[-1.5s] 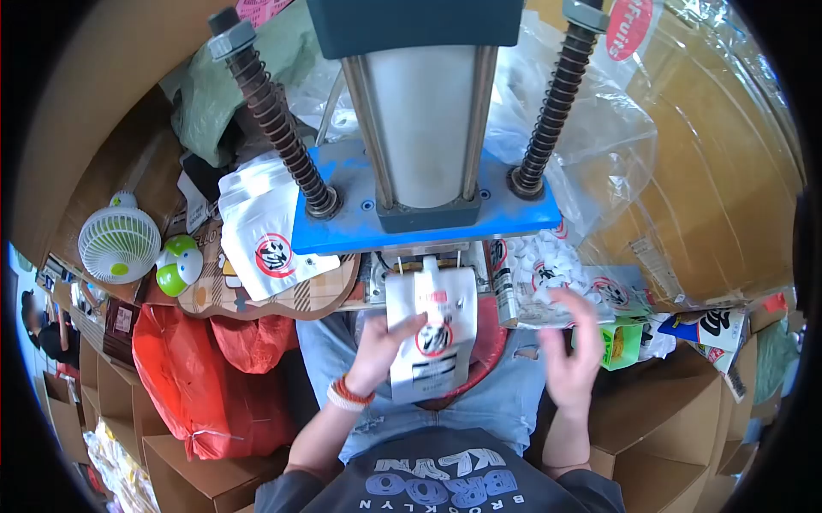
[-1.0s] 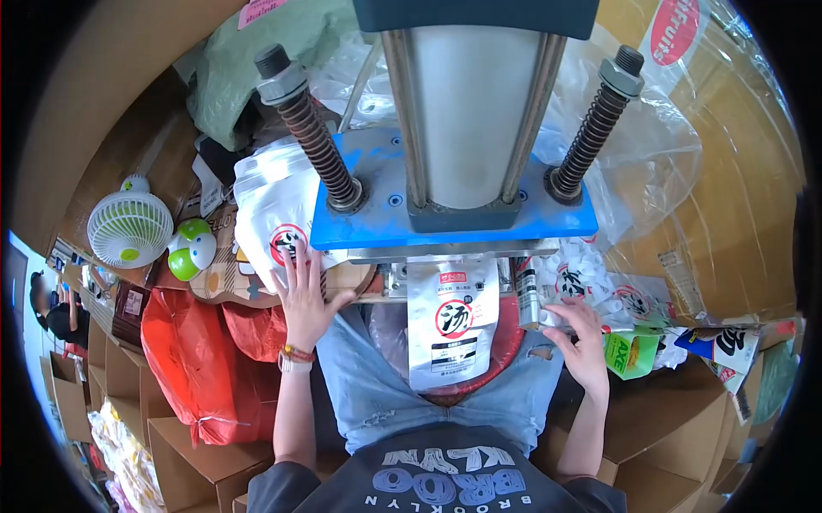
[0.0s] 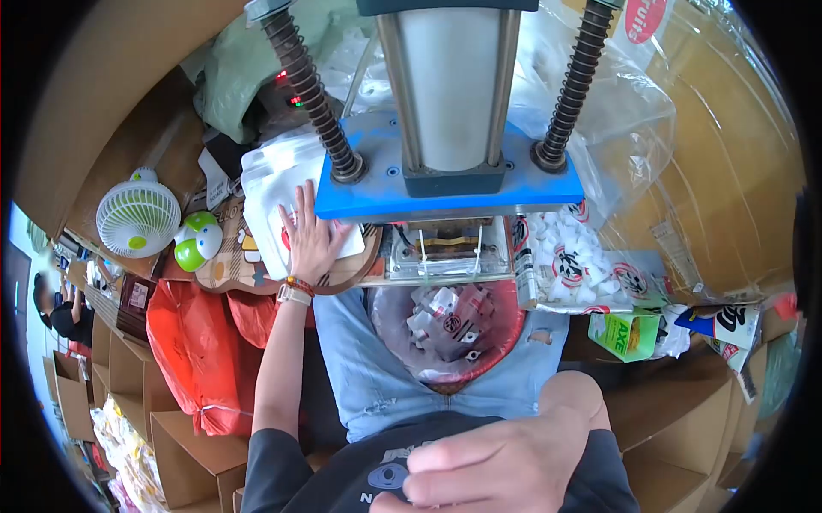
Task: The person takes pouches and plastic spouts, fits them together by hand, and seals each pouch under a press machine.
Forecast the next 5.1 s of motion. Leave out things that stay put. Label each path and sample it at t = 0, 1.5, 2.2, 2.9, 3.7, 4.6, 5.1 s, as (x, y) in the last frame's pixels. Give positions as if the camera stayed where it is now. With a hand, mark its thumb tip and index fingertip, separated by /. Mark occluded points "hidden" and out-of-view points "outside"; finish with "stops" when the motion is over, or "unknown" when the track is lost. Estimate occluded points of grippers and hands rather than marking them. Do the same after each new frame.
silver printed pouch: (301, 231) (452, 296) (452, 296) hidden hidden hidden hidden
silver printed pouch: hidden (296, 228) (369, 315) (453, 297) (450, 301) hidden hidden
silver printed pouch: hidden hidden (298, 227) (298, 227) (311, 288) (443, 336) (452, 298)
white plastic spout: hidden hidden hidden hidden (462, 350) (466, 290) hidden
left hand: (343, 229)/(322, 196) (416, 271)/(411, 259) (350, 343)/(363, 321) (442, 288)/(446, 282) (303, 307)/(307, 287) (439, 339)/(442, 332) (382, 259)/(358, 240)
right hand: (410, 510)/outside (547, 298)/(550, 285) (463, 357)/(461, 336) (549, 269)/(553, 262) (455, 371)/(462, 338) (470, 346)/(488, 288) (542, 282)/(549, 264)

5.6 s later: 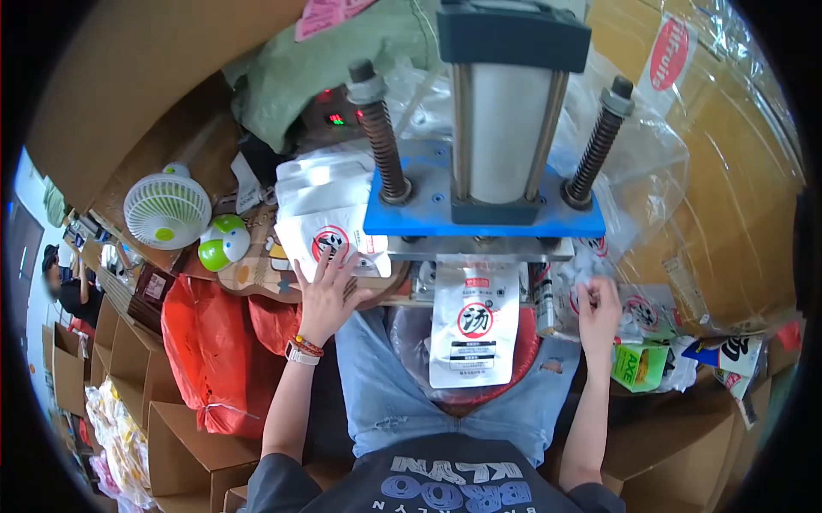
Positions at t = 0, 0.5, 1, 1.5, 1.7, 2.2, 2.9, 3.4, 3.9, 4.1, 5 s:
silver printed pouch: (331, 242) (330, 235) (334, 239) (309, 209) (317, 229) (333, 245) (391, 326) (459, 359) (475, 325) (474, 323) hidden
silver printed pouch: hidden hidden hidden hidden hidden hidden (343, 233) (343, 233) (343, 233) (343, 233) (366, 289)
white plastic spout: (586, 282) (580, 286) (580, 287) (577, 287) (578, 287) (588, 290) (497, 349) (506, 345) hidden hidden hidden
white plastic spout: hidden hidden hidden hidden hidden hidden hidden hidden hidden (581, 296) (473, 364)
left hand: (367, 288)/(353, 253) (339, 242)/(314, 187) (341, 260)/(315, 216) (334, 252)/(317, 213) (340, 240)/(319, 212) (368, 190)/(349, 163) (379, 353)/(390, 342) (463, 363)/(468, 357) (462, 299)/(464, 294) (405, 279)/(380, 249) (360, 309)/(368, 297)
right hand: (584, 287)/(590, 289) (577, 293)/(585, 294) (578, 293)/(586, 292) (576, 294)/(583, 293) (576, 293)/(584, 292) (584, 292)/(596, 284) (509, 369)/(502, 355) (503, 357)/(503, 330) (571, 294)/(569, 276) (576, 307)/(577, 290) (468, 381)/(472, 357)

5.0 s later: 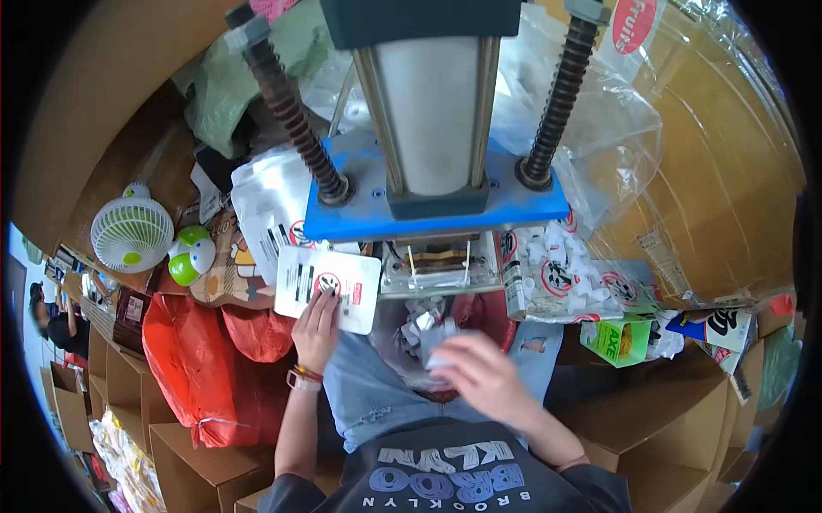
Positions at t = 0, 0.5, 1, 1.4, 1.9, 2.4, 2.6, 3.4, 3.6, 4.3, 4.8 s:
silver printed pouch: (327, 289) (380, 328) (437, 312) (441, 310) hidden hidden hidden hidden hidden hidden hidden
silver printed pouch: (294, 232) (294, 232) (294, 232) (300, 246) (360, 341) (438, 312) (441, 315) (439, 310) (439, 310) hidden hidden
silver printed pouch: hidden hidden hidden hidden (294, 236) (294, 236) (294, 236) (369, 341) (421, 395) (451, 340) (439, 312)
white plastic spout: hidden hidden hidden (537, 304) (422, 369) hidden hidden hidden (448, 277) hidden hidden
white plastic spout: hidden hidden hidden hidden hidden hidden hidden (420, 373) (431, 345) (455, 282) hidden
left hand: (325, 309)/(331, 296) (369, 364)/(388, 344) (428, 292)/(434, 286) (345, 283)/(317, 247) (355, 362)/(365, 343) (428, 307)/(435, 300) (431, 301)/(436, 293) (361, 370)/(373, 352) (405, 396)/(416, 381) (439, 333)/(445, 329) (362, 273)/(339, 249)
right hand: (437, 377)/(436, 354) (444, 380)/(444, 357) (536, 290)/(547, 265) (531, 313)/(538, 291) (432, 387)/(435, 364) (527, 308)/(539, 269) (538, 273)/(540, 254) (446, 392)/(435, 376) (467, 405)/(452, 388) (495, 334)/(516, 278) (532, 317)/(533, 301)

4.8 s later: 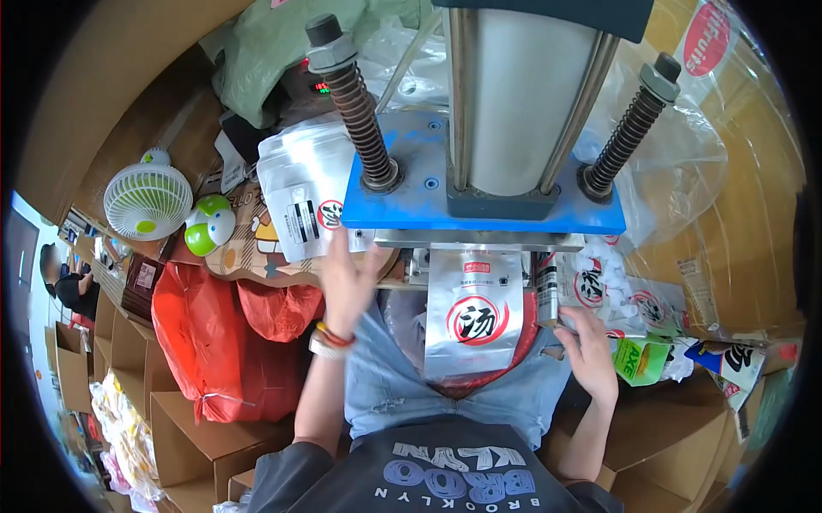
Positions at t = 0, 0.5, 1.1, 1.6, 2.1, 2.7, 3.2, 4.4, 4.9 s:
silver printed pouch: (325, 217) (369, 308) (478, 316) (473, 304) (473, 304) hidden hidden hidden hidden
silver printed pouch: hidden (329, 218) (329, 218) (348, 257) (399, 326) (469, 311) (474, 310) hidden hidden
silver printed pouch: hidden hidden hidden (324, 213) (324, 213) (324, 213) (351, 251) (476, 314) (482, 319)
silver printed pouch: hidden hidden hidden hidden hidden hidden hidden (328, 218) (338, 296)
white plastic spout: (565, 321) (505, 362) hidden hidden hidden hidden hidden hidden hidden
left hand: (393, 262)/(370, 235) (353, 337)/(369, 320) (464, 300)/(469, 294) (377, 289)/(363, 253) (394, 357)/(407, 338) (466, 295)/(471, 288) (367, 287)/(358, 253) (454, 289)/(457, 287) (334, 320)/(340, 302)
right hand: (563, 328)/(566, 311) (494, 380)/(513, 355) (587, 310)/(603, 280) (576, 296)/(583, 275) (490, 368)/(498, 344) (572, 315)/(602, 275) (570, 329)/(572, 314) (575, 304)/(576, 298) (604, 303)/(605, 289)

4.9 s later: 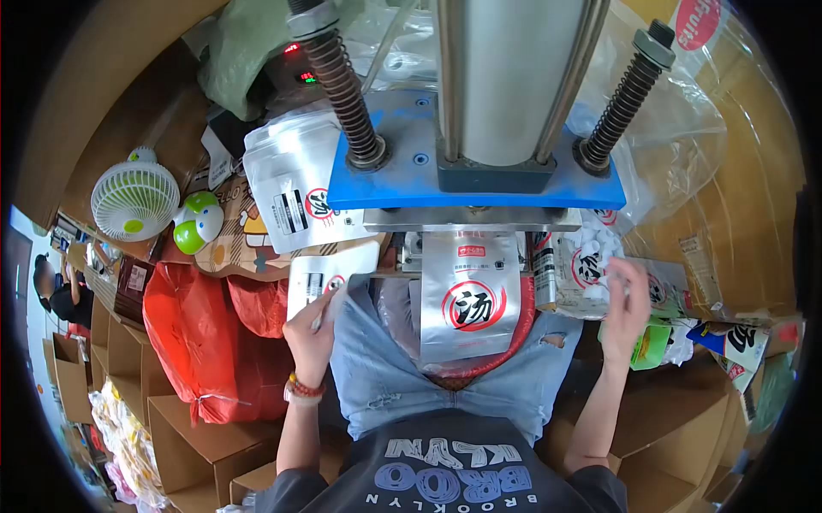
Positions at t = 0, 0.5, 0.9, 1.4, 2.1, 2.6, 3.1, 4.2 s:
silver printed pouch: (329, 286) (475, 403) (454, 385) (471, 298) (524, 303) hidden hidden hidden
silver printed pouch: (315, 206) (315, 206) (315, 206) (315, 206) (315, 206) (297, 223) (336, 270) (470, 301)
white plastic spout: (598, 292) (508, 435) hidden hidden hidden hidden hidden hidden
left hand: (326, 312)/(331, 292) (440, 404)/(451, 390) (449, 391)/(466, 375) (457, 271)/(462, 267) (362, 194)/(338, 152) (335, 243)/(299, 209) (330, 298)/(335, 280) (454, 283)/(458, 278)
right hand: (605, 283)/(605, 269) (497, 453)/(525, 428) (494, 427)/(514, 394) (578, 283)/(583, 272) (579, 253)/(581, 229) (590, 254)/(590, 237) (568, 291)/(580, 275) (559, 296)/(567, 285)

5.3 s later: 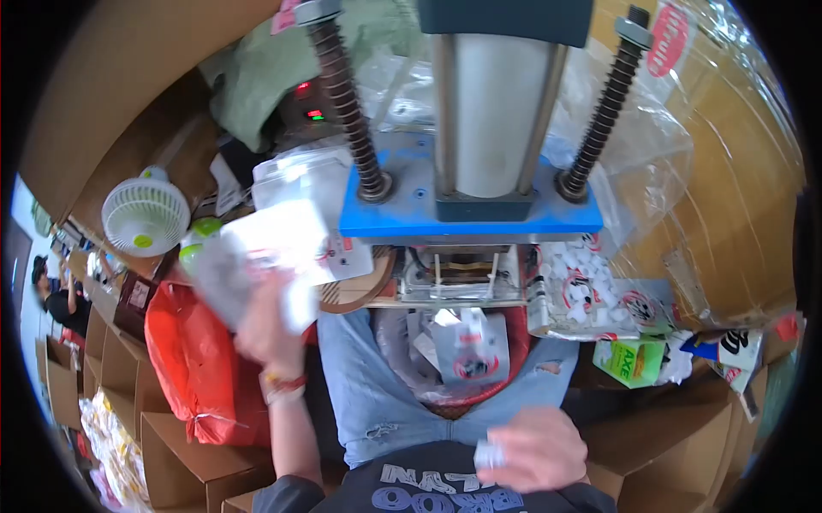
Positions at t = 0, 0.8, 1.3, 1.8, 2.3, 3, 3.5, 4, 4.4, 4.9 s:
silver printed pouch: (261, 263) (406, 348) (466, 320) (470, 312) (470, 312) hidden hidden hidden hidden hidden
silver printed pouch: hidden (316, 259) (316, 259) (326, 282) (442, 393) (470, 321) (470, 321) hidden hidden hidden
silver printed pouch: hidden hidden hidden (324, 238) (324, 238) (324, 238) (375, 318) (476, 347) (470, 319) (467, 323)
silver printed pouch: hidden hidden hidden hidden hidden hidden (320, 247) (320, 247) (320, 247) (354, 318)
white plastic spout: hidden hidden hidden (568, 303) (484, 439) hidden hidden hidden hidden hidden
white plastic spout: hidden hidden hidden hidden hidden hidden (511, 361) (482, 287) hidden hidden
left hand: (282, 304)/(281, 287) (391, 388)/(407, 372) (448, 305)/(454, 305) (341, 312)/(332, 282) (418, 414)/(439, 392) (415, 287)/(397, 268) (346, 344)/(356, 327) (452, 353)/(453, 353) (432, 305)/(424, 287) (336, 347)/(348, 326)
right hand: (469, 475)/(489, 452) (459, 413)/(461, 393) (564, 308)/(582, 282) (567, 311)/(567, 294) (497, 439)/(484, 432) (556, 329)/(560, 315) (490, 375)/(514, 346) (512, 350)/(534, 305) (557, 298)/(556, 282) (538, 354)/(540, 333)

